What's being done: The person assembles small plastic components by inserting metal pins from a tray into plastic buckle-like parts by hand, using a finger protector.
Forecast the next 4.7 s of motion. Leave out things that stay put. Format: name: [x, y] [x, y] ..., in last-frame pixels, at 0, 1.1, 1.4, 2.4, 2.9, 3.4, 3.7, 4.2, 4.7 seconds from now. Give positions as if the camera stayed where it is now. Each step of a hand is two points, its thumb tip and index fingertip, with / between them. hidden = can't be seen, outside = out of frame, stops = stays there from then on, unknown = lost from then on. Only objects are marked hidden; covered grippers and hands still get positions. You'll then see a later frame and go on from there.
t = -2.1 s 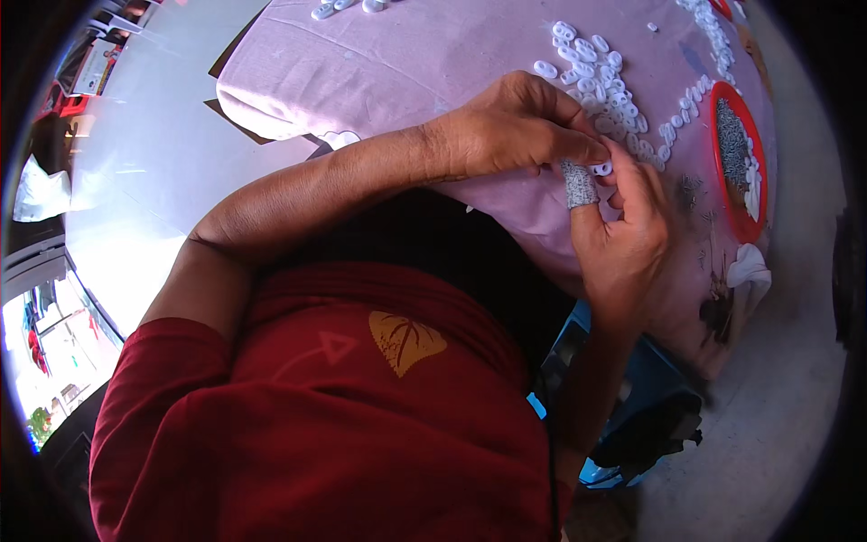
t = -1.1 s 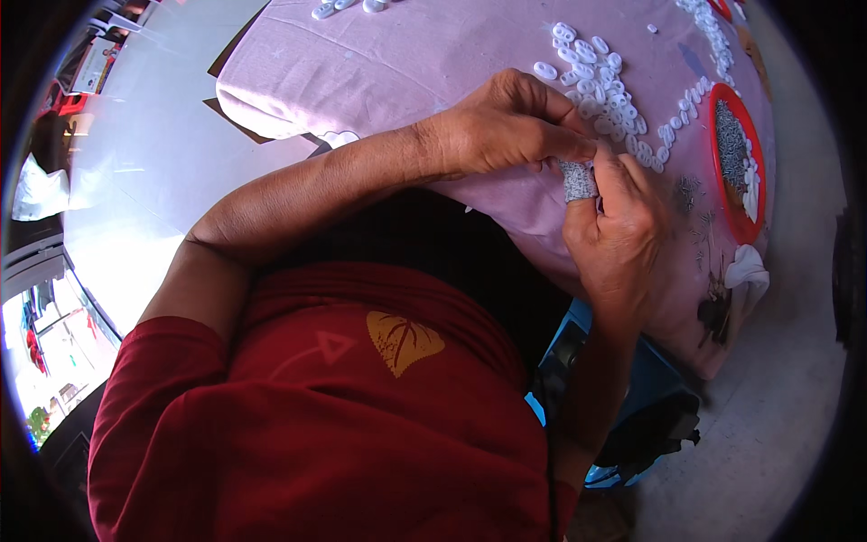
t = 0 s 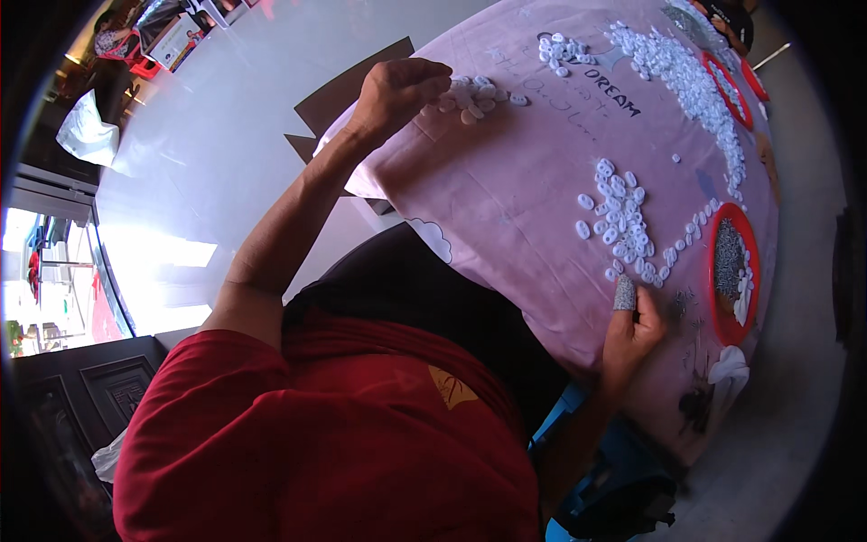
left hand: [441, 82]/[445, 73] [439, 109]/[439, 93] [438, 107]/[439, 91] [441, 112]/[445, 90] [444, 108]/[442, 88] [437, 109]/[439, 87] [436, 109]/[439, 85] [463, 120]/[471, 89] [589, 255]/[613, 234]
right hand: [626, 288]/[627, 280] [622, 284]/[624, 276] [623, 284]/[624, 276] [616, 287]/[619, 267] [618, 284]/[620, 268] [618, 287]/[620, 269] [609, 285]/[615, 261] [618, 291]/[624, 266] [630, 302]/[634, 267]

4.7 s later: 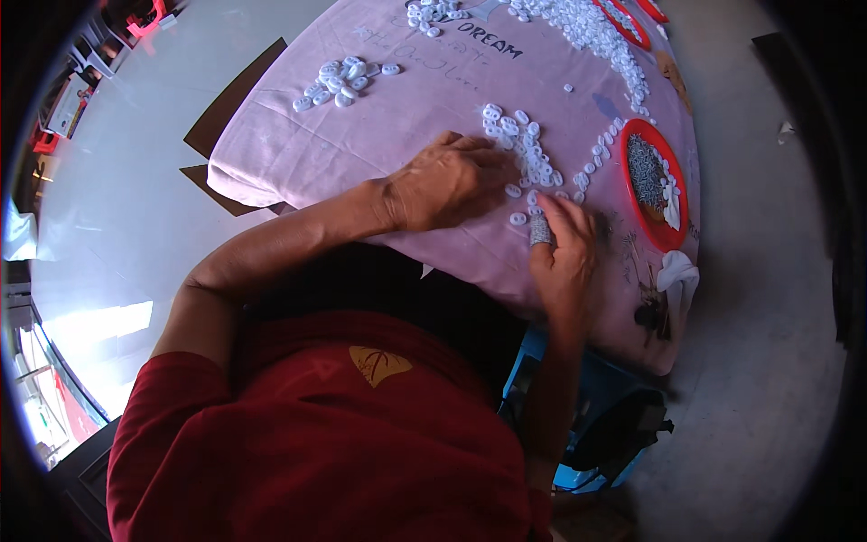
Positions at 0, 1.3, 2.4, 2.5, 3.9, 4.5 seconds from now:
left hand: [494, 201]/[514, 174] [523, 186]/[534, 173] [532, 187]/[535, 170] [529, 186]/[534, 169] [532, 195]/[534, 186] [531, 194]/[538, 183]
right hand: [550, 234]/[544, 199] [589, 271]/[591, 252] [595, 268]/[600, 257] [597, 270]/[603, 259] [593, 259]/[594, 244] [600, 291]/[605, 274]

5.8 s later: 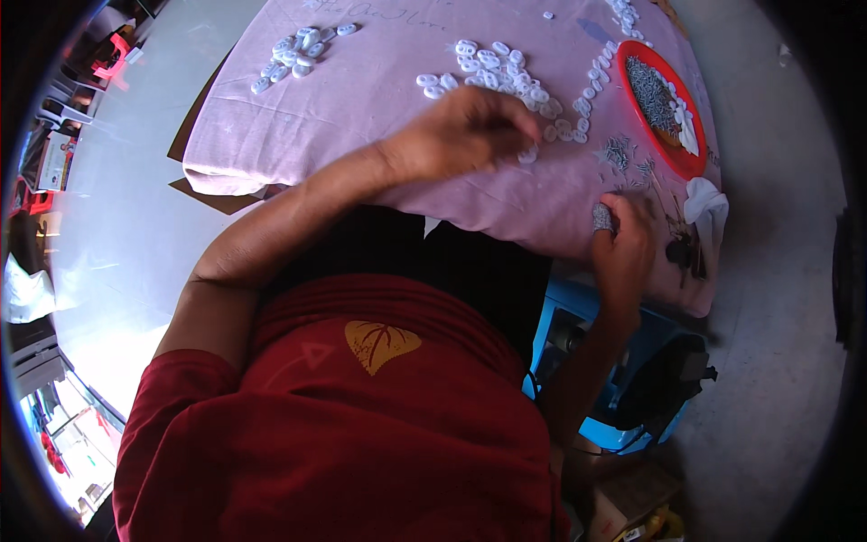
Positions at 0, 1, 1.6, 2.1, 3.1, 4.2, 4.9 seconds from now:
small white plastic buckle insert: hidden [532, 136] [540, 189] [542, 195] [538, 198] stops
left hand: [524, 146]/[533, 143] [524, 124]/[533, 125] [532, 185]/[544, 182] [534, 190]/[543, 188] [530, 193]/[539, 193] [529, 201]/[539, 198] [525, 203]/[532, 202]
right hand: [611, 217]/[611, 200] [588, 210]/[589, 186] [562, 212]/[567, 186] [562, 219]/[570, 192] [558, 222]/[557, 200] [559, 224]/[564, 201] [549, 215]/[552, 194]

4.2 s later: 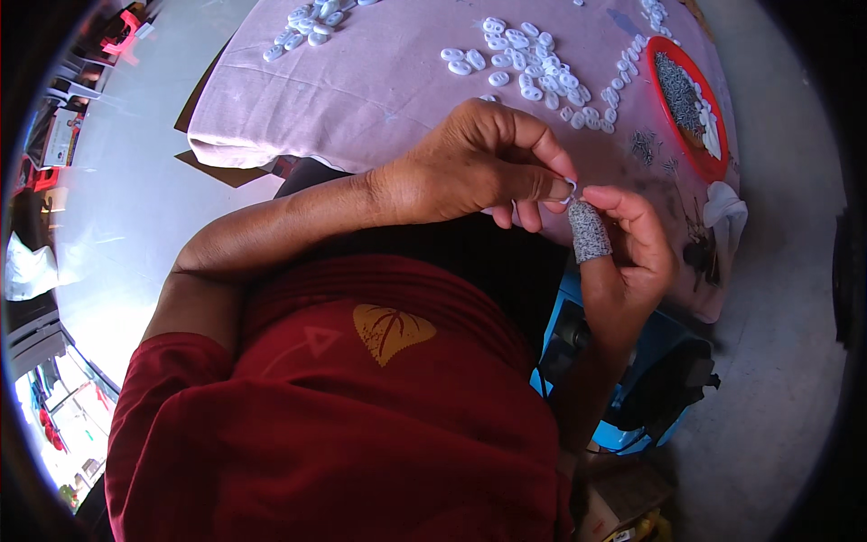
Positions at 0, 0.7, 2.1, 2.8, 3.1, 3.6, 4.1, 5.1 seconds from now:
small white plastic buckle insert: [570, 191] [565, 190] [540, 174] [539, 177] [538, 177] [539, 166] [535, 174] [532, 153]
small metal spring pin: hidden hidden [548, 171] [547, 174] [547, 170] [547, 163] [546, 159] [543, 150]
left hand: [560, 189]/[570, 187] [555, 190]/[561, 190] [540, 156]/[547, 159] [541, 161]/[546, 165] [540, 162]/[545, 165] [540, 153]/[544, 154] [539, 159]/[543, 163] [528, 139]/[538, 139]
right hand: [587, 217]/[596, 193] [577, 206]/[584, 184] [562, 188]/[562, 172] [563, 190]/[562, 175] [558, 191]/[558, 178] [567, 182]/[565, 161] [559, 186]/[557, 173] [589, 160]/[584, 131]

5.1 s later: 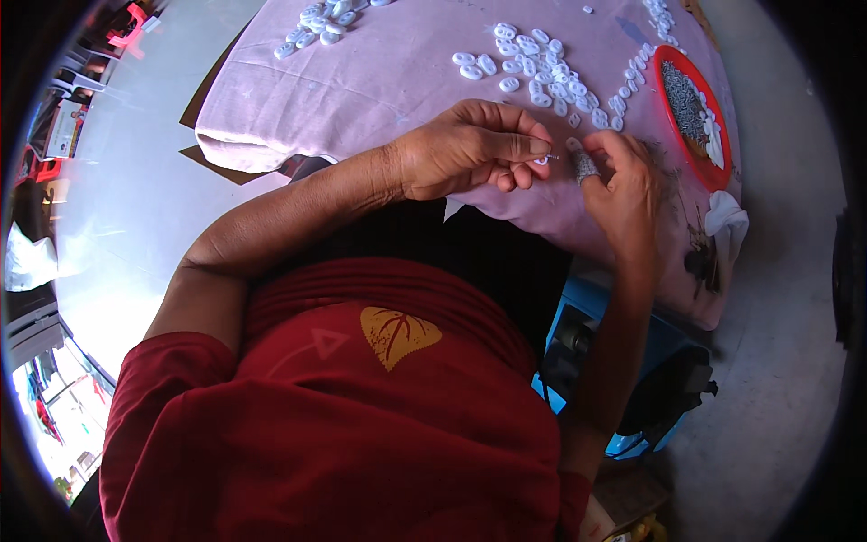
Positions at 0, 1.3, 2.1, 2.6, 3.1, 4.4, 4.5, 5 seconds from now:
white two-hole plastic buckle shell: [573, 144] [581, 165] [571, 174] [570, 170] [567, 169] [567, 155] [567, 155] [567, 173]
left hand: [538, 146]/[548, 147] [541, 144]/[551, 147] [550, 163]/[554, 161] [550, 156]/[553, 158] [545, 159]/[557, 156] [552, 150]/[558, 155] [553, 150]/[558, 154] [557, 157]/[563, 164]
right hand: [596, 168]/[592, 139] [582, 183]/[586, 150] [581, 195]/[578, 159] [578, 190]/[577, 156] [582, 193]/[575, 153] [571, 176]/[574, 139] [559, 177]/[573, 139] [563, 190]/[574, 145]

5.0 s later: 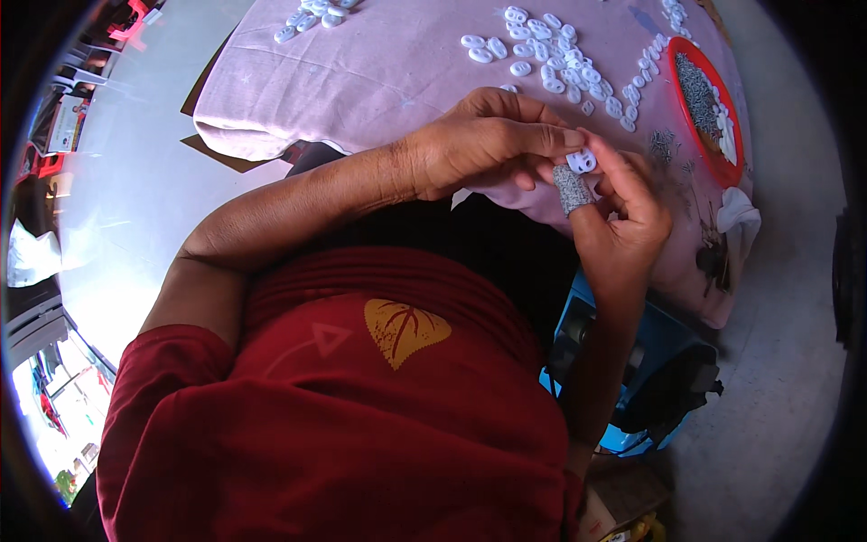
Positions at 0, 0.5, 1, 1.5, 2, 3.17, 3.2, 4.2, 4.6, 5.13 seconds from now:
white two-hole plastic buckle shell: [581, 161] [575, 158] [569, 165] [572, 160] [578, 159] [384, 6] stops
left hand: [571, 144]/[577, 152] [568, 144]/[576, 153] [564, 150]/[567, 157] [562, 146]/[569, 149] [562, 142]/[572, 149] [413, 18]/outside [444, 41]/[451, 19] [523, 67]/[530, 52] [522, 68]/[526, 58] [543, 119]/[556, 115]
right hand: [577, 179]/[589, 132] [572, 179]/[584, 132] [580, 183]/[579, 146] [576, 173]/[577, 141] [595, 180]/[586, 134] [620, 175]/[618, 154] [619, 175]/[618, 154] [622, 183]/[618, 154] [652, 198]/[654, 174] [661, 200]/[659, 176]

